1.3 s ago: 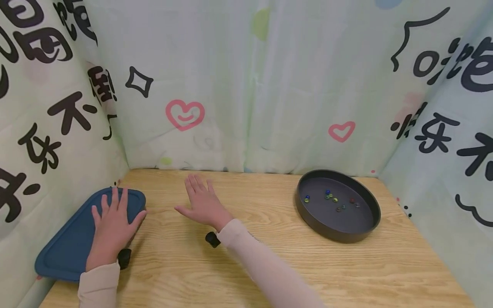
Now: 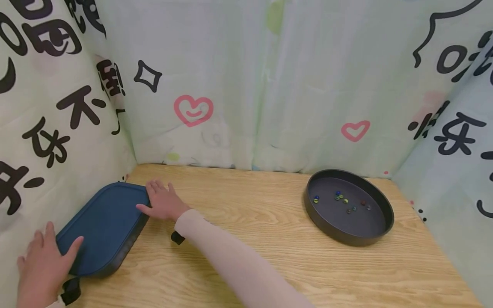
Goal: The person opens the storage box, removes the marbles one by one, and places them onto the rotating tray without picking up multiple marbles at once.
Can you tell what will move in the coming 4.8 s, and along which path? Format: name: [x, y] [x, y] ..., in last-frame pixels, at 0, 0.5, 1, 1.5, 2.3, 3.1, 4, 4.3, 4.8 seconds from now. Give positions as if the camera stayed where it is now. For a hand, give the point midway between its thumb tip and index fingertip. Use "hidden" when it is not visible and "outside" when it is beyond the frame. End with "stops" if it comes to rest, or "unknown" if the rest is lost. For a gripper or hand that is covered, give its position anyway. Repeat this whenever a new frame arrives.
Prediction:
blue storage box lid: [103, 227] [104, 226] [103, 226] [121, 219] [157, 209] [186, 209] [221, 206] [226, 207] [237, 206]
blue storage box: [126, 248] [127, 246] [125, 245] [139, 241] [171, 240] [188, 252] [221, 246] [225, 247] [237, 247]
left hand: [77, 227] [79, 234] [76, 243] [96, 234] [137, 220] [169, 219] [203, 215] [208, 215] [218, 215]

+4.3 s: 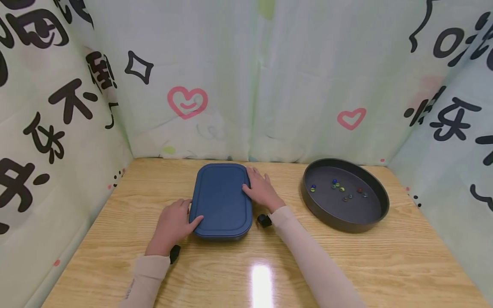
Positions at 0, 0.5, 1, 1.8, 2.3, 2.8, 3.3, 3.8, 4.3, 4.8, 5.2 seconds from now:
blue storage box lid: [222, 198] [233, 198] [239, 200] [241, 199] [242, 198] [241, 198] [242, 196] [240, 195] [240, 192] [237, 187] [223, 178]
blue storage box: [221, 238] [233, 237] [239, 238] [256, 235] stops
left hand: [205, 208] [216, 207] [223, 208] [253, 233] [251, 236] [251, 235] [253, 223] [249, 218] [248, 214] [242, 208] [229, 201]
right hand: [251, 175] [261, 176] [268, 176] [274, 179] [275, 183] [279, 186] [275, 189] [271, 188] stops

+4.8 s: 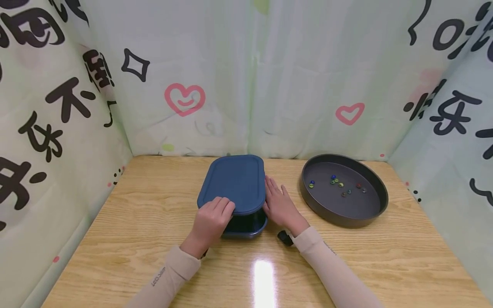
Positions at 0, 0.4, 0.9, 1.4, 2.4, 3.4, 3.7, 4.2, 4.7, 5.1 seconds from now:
blue storage box lid: [233, 183] [220, 174] [197, 163] [169, 167] [151, 176] [156, 192] stops
left hand: [238, 204] [226, 197] [190, 181] [163, 178] [144, 192] [141, 223] [142, 226] [146, 220] [176, 192] [210, 187]

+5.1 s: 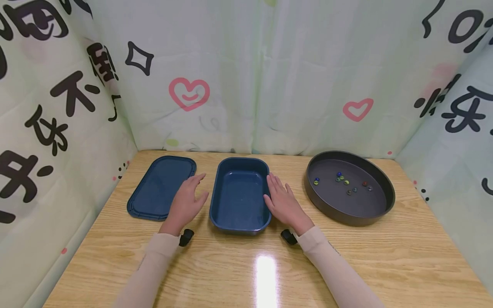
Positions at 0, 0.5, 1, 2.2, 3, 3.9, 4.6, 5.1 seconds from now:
left hand: [214, 183] [228, 187] stops

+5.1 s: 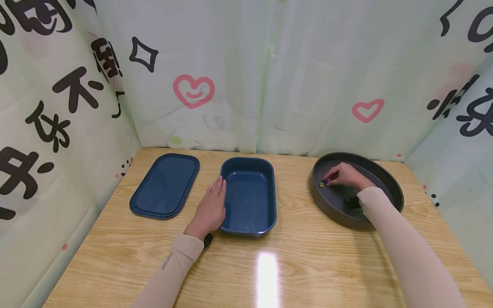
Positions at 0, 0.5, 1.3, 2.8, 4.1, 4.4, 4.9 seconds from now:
blue marble: [325, 181] [330, 175] [326, 159] [242, 159] [236, 180] [236, 183] [229, 202]
right hand: [330, 182] [334, 177] [329, 160] [251, 158] [245, 180] stops

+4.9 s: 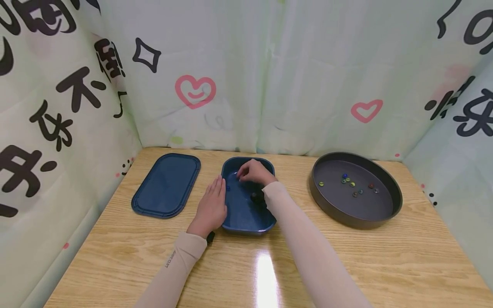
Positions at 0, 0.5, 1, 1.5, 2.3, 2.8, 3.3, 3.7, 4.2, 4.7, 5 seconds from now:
right hand: [245, 178] [247, 172] [257, 161] [281, 154] [325, 154] [329, 169] [328, 179] stops

